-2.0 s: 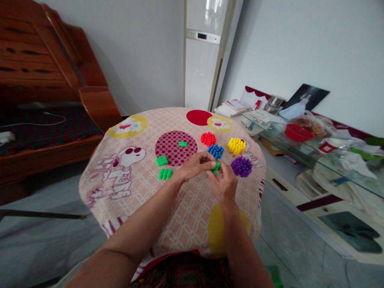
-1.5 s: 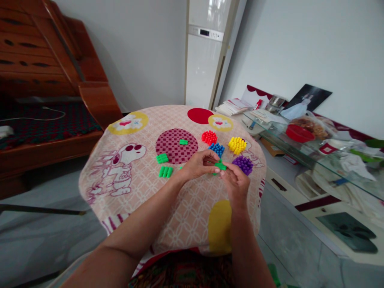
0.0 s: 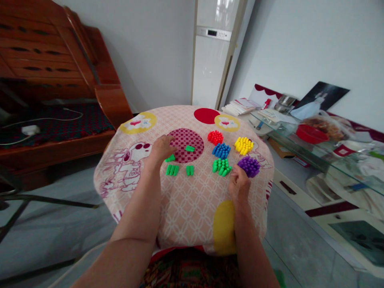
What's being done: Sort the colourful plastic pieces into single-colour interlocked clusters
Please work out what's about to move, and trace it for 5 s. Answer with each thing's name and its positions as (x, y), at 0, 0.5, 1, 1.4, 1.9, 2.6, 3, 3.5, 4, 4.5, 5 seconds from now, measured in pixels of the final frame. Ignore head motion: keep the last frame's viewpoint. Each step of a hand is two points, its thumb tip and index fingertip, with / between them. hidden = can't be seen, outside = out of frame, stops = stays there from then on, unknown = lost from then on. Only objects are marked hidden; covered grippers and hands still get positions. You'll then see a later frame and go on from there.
green three-peg piece: (170, 158) (185, 150) (211, 169) (212, 169) (216, 168) hidden hidden hidden hidden hidden hidden
green two-peg piece: (190, 149) (190, 149) (190, 149) (190, 149) (190, 149) (193, 149) (231, 155) (231, 162) hidden hidden hidden
green two-peg piece: (190, 170) (190, 170) (190, 170) (190, 170) (190, 170) (190, 170) (190, 170) (190, 170) (191, 170) (192, 170) (201, 171)
left hand: (176, 150)/(177, 144) (188, 154)/(190, 149) (213, 178)/(212, 167) (207, 171)/(210, 168) (211, 173)/(213, 170) (193, 152)/(193, 150) (231, 160)/(232, 155) (232, 164)/(231, 160) (216, 156)/(218, 153) (190, 174)/(191, 171) (200, 169)/(202, 167)

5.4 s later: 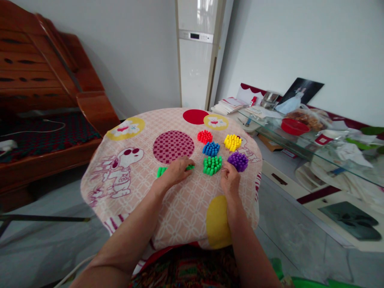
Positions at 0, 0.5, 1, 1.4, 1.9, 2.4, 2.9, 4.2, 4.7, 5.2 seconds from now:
green two-peg piece: (190, 167) (219, 163) (220, 163) hidden hidden hidden hidden hidden hidden hidden
green three-peg piece: (161, 172) (161, 172) (161, 172) (165, 171) (201, 171) (209, 169) hidden hidden hidden hidden
cluster of green pieces: (212, 165) (212, 165) (212, 165) (212, 165) (212, 165) (212, 165) (213, 166) (163, 169) (160, 173) hidden
cluster of blue pieces: (211, 149) (211, 149) (211, 149) (211, 149) (211, 149) (211, 149) (211, 149) (184, 137) hidden hidden
cluster of purple pieces: (238, 162) (238, 162) (238, 162) (238, 162) (238, 162) (238, 162) (238, 162) (178, 168) stops
cluster of yellow pieces: (233, 142) (233, 142) (233, 142) (233, 142) (233, 142) (233, 142) (233, 142) (231, 144) (187, 149) (201, 153)
cluster of red pieces: (205, 137) (205, 137) (205, 137) (205, 137) (205, 137) (205, 137) (205, 137) (205, 137) (176, 135) hidden
pile of multicoloured pieces: hidden hidden hidden hidden hidden hidden hidden hidden (178, 164) (190, 161)
left hand: (189, 170)/(194, 168) (219, 169)/(221, 170) (218, 165)/(218, 164) (163, 176)/(168, 169) (198, 173)/(203, 172) (210, 172)/(211, 168) (210, 172)/(210, 162) (167, 142)/(166, 137) (166, 136)/(166, 133) (191, 128)/(194, 130)
right hand: (226, 171)/(222, 162) (227, 170)/(224, 162) (227, 170)/(224, 162) (227, 170)/(223, 163) (227, 170)/(224, 162) (227, 170)/(223, 162) (252, 163)/(254, 158) (234, 132)/(234, 134) (176, 132)/(173, 131) (198, 133)/(195, 133)

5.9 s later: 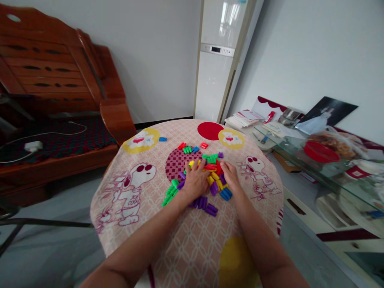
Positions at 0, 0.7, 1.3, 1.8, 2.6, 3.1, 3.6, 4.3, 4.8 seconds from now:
pile of multicoloured pieces: (201, 180) (191, 180) (191, 189) (190, 179) (188, 175) (185, 176) stops
left hand: (208, 182)/(210, 176) (171, 140)/(169, 138) (190, 166)/(193, 157) (187, 200)/(190, 175) (166, 156)/(165, 154) (170, 146)/(172, 146) (171, 150)/(174, 149) (176, 151)/(178, 151) (175, 151)/(176, 152)
right hand: (221, 162)/(217, 161) (220, 147)/(220, 145) (198, 169)/(194, 168) (198, 210)/(195, 185) (211, 171)/(210, 165) (207, 160)/(207, 154) unknown

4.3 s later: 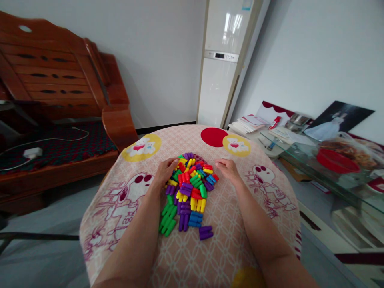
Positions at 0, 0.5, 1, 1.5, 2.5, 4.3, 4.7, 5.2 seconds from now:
red plastic piece: hidden (213, 166) (210, 171) (254, 162) (254, 167) stops
right hand: (215, 164)/(212, 163) (212, 169)/(209, 163) (204, 176)/(202, 171) (251, 163)/(250, 162) (204, 169)/(196, 160) unknown

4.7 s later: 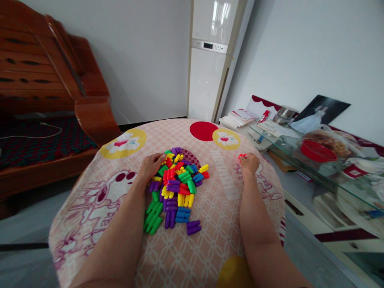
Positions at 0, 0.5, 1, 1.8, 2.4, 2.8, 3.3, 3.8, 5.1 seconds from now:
red three-peg piece: (184, 189) (184, 189) (184, 189) (184, 189) (184, 189) (182, 192) (213, 158) (249, 161) hidden
right hand: (243, 157)/(244, 157) (240, 154)/(243, 154) (174, 177)/(163, 176) (178, 182)/(172, 184) (188, 187)/(190, 186) (183, 198)/(186, 188) (216, 157)/(212, 156) (256, 160)/(253, 157) (218, 155)/(216, 157)

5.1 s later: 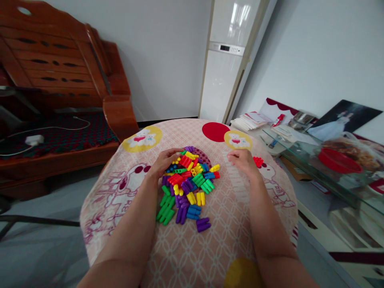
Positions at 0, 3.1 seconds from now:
left hand: (182, 154)/(184, 152) (176, 156)/(178, 158)
right hand: (231, 156)/(228, 158) (250, 150)/(246, 152)

